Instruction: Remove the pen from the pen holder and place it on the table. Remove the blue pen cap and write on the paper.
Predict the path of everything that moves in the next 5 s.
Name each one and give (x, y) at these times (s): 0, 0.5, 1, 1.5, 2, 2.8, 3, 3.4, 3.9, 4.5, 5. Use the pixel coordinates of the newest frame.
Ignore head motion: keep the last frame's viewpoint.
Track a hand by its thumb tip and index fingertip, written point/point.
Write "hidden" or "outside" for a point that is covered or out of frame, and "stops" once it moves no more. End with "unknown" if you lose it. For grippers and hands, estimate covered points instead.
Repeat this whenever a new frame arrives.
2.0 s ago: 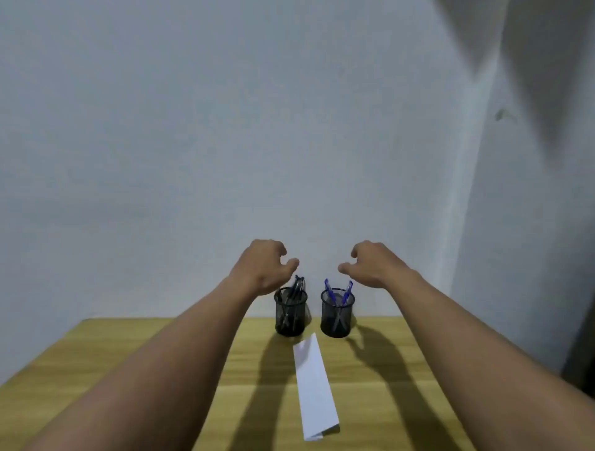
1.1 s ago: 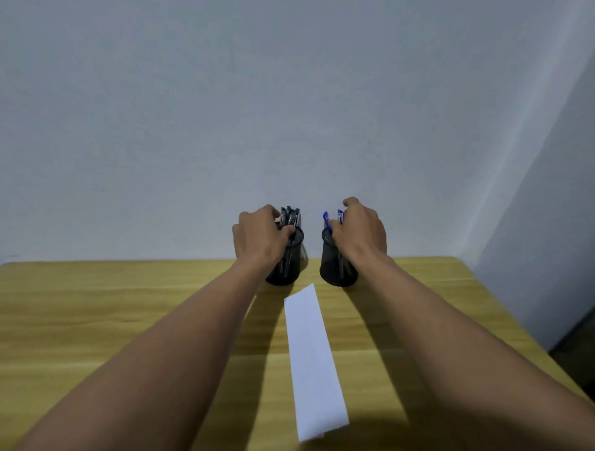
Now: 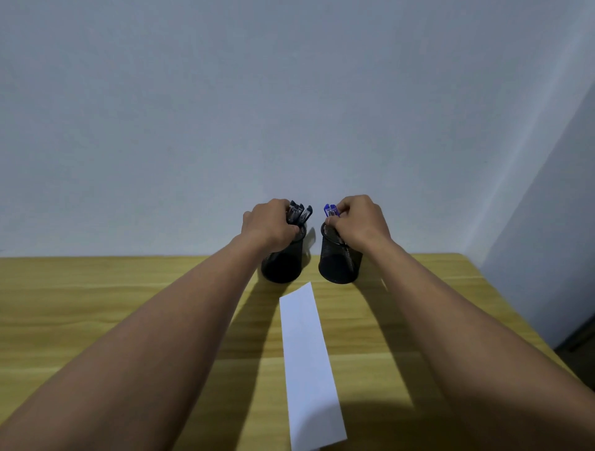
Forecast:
blue pen: (336, 221) (339, 223) (346, 214) (302, 227) (202, 372) (169, 403) (167, 402) (150, 419) (149, 432) (149, 434) (306, 307)
blue pen: (330, 219) (335, 221) (342, 214) (299, 224) (208, 364) (172, 409) (169, 414) (164, 421) (186, 401) stops
bunch of black pens: (297, 218) (299, 219) (285, 198) (221, 201) (156, 300) (174, 340) (173, 339) (172, 343) (136, 359) stops
black pen: hidden hidden hidden hidden hidden (168, 365) (166, 364) (158, 365) (131, 364) stops
left hand: (296, 227)/(289, 220) (298, 229)/(290, 224) (290, 189)/(280, 173) (215, 180)/(181, 150) (148, 283)/(116, 263) (147, 326)/(129, 331) (142, 327)/(130, 331) (137, 341)/(121, 346) outside/(129, 437) (97, 433)/(121, 419) (257, 350)/(256, 312)
right hand: (329, 219)/(333, 221) (333, 216)/(334, 213) (344, 196)/(345, 189) (313, 193)/(325, 188) (230, 337)/(241, 319) (187, 395)/(204, 391) (188, 399)/(202, 395) (190, 399)/(216, 366) (189, 431)/(181, 419) (179, 440)/(178, 424) (276, 319)/(279, 311)

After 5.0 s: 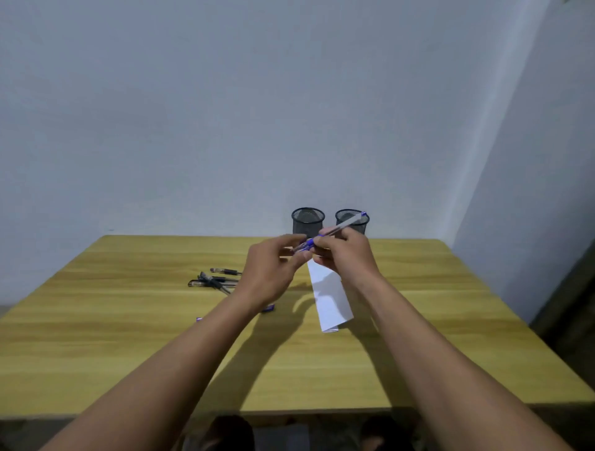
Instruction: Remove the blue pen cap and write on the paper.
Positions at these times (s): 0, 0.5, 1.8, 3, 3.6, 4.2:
blue pen: (333, 231) (346, 226) (336, 248) (338, 247) (337, 251) (342, 249)
blue pen cap: (301, 246) (317, 234) (303, 248) (315, 253) stops
left hand: (308, 252)/(306, 237) (313, 237)/(318, 232) (295, 251)/(298, 249) (324, 277)/(313, 264) stops
right hand: (317, 240)/(318, 235) (328, 221)/(325, 231) (322, 246)/(317, 250) (325, 252)/(326, 255) (322, 256)/(326, 259) (329, 252)/(332, 256)

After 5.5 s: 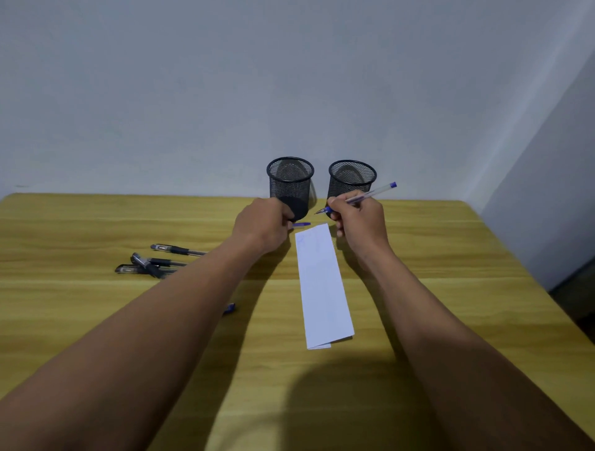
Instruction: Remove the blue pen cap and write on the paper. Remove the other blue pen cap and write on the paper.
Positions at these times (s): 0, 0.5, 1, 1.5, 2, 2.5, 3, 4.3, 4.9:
blue pen: (357, 199) (358, 195) (378, 172) (379, 177) (372, 194) (478, 264) (479, 282) stops
blue pen: (226, 310) (226, 310) (226, 310) (226, 310) (226, 310) (226, 310) (226, 310) (226, 310) (186, 282)
blue pen cap: (300, 224) (302, 206) (329, 174) (328, 177) (332, 180) (442, 237) (449, 254) (439, 254) (439, 254)
blue pen cap: (230, 308) (230, 308) (230, 308) (230, 308) (230, 308) (230, 308) (230, 308) (230, 308) (211, 292)
left hand: (289, 222)/(293, 216) (285, 205)/(292, 208) (321, 175)/(321, 172) (317, 178)/(319, 175) (320, 178)/(326, 174) (445, 261)/(422, 244) (453, 289)/(425, 253) (165, 305)/(170, 283) (140, 281)/(151, 263)
right hand: (334, 201)/(332, 206) (339, 192)/(337, 195) (353, 166)/(351, 171) (348, 170)/(345, 174) (380, 199)/(376, 194) (484, 267)/(477, 268) (477, 281)/(475, 281) (233, 301)/(229, 277) (206, 300)/(207, 298)

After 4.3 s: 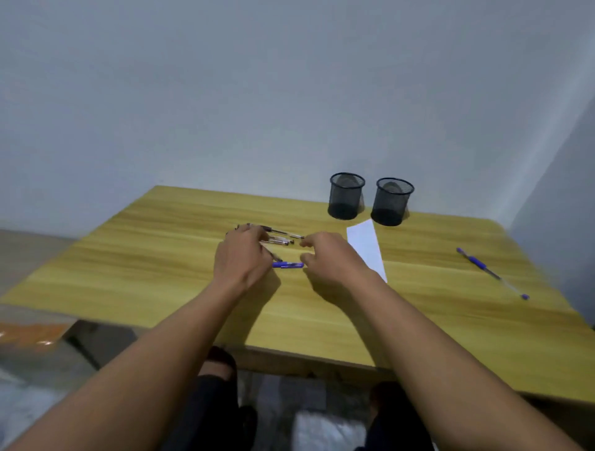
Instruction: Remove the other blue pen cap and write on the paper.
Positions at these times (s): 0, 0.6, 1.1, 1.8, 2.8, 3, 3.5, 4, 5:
blue pen: (277, 265) (276, 238) (353, 203) (368, 194) (365, 193) (395, 191) (381, 215) (384, 224) (377, 223)
blue pen cap: (297, 265) (292, 246) (321, 212) (338, 197) (336, 200) (323, 194) (338, 220) (343, 220) (343, 220)
left hand: (264, 248)/(267, 238) (256, 228)/(262, 219) (316, 216)/(314, 212) (334, 194)/(338, 201) (332, 194)/(333, 204) (318, 191)/(321, 198) (331, 221)/(333, 218) (345, 228)/(343, 224) (356, 249)/(347, 237)
right hand: (305, 252)/(302, 241) (290, 246)/(290, 247) (333, 212)/(335, 209) (350, 192)/(346, 197) (350, 192)/(349, 196) (376, 189)/(374, 192) (367, 217)/(364, 219) (371, 225)/(368, 227) (361, 227)/(363, 231)

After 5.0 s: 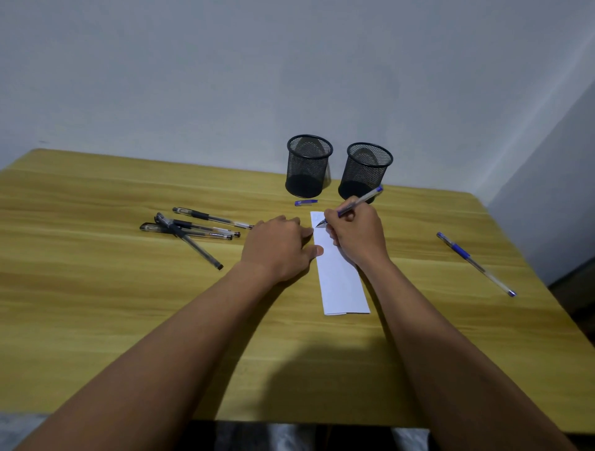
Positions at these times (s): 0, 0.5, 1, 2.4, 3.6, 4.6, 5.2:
blue pen: (350, 207) (353, 209) (355, 209) (384, 179) (423, 195) (459, 273) (445, 277)
blue pen cap: (306, 202) (306, 202) (306, 202) (334, 179) (367, 187) (430, 241) (418, 245)
left hand: (324, 243)/(311, 225) (322, 244)/(310, 228) (324, 244)/(311, 227) (327, 179)/(330, 177) (363, 185)/(373, 187) (440, 288)/(419, 252) (439, 278)/(427, 246)
right hand: (329, 211)/(333, 217) (332, 216)/(337, 221) (333, 217)/(339, 221) (368, 174)/(367, 176) (432, 195)/(430, 192) (466, 273)/(461, 274) (478, 260)/(477, 253)

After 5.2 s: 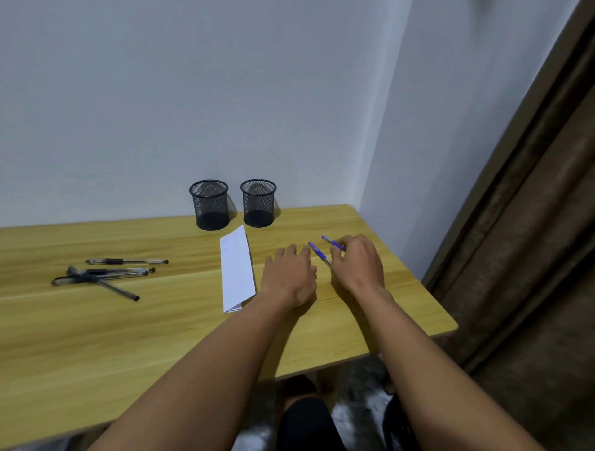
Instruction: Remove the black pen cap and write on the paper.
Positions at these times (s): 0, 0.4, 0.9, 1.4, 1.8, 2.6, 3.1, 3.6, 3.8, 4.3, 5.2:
black pen: (104, 284) (104, 284) (107, 285) (131, 246) (205, 216) (238, 211) (244, 239) (252, 238) (255, 237) (248, 237) (247, 238)
black pen cap: hidden hidden hidden hidden (163, 227) (174, 219) (209, 233) (204, 231) stops
left hand: (314, 264)/(306, 244) (207, 233)/(208, 228) (90, 293)/(101, 276) (111, 256)/(113, 254) (168, 232)/(170, 219) (163, 221)/(171, 219) (205, 233)/(206, 231) (212, 254)/(208, 254) (216, 270)/(209, 263) (214, 267)/(216, 263) (222, 271)/(215, 261)
right hand: (336, 244)/(339, 241) (247, 229)/(248, 228) (111, 293)/(124, 294) (134, 239)/(134, 241) (191, 213)/(191, 219) (221, 213)/(219, 214) (225, 240)/(222, 246) (235, 239)/(229, 242) (233, 242)/(230, 245) (230, 242)/(235, 252) (230, 245)/(232, 254)

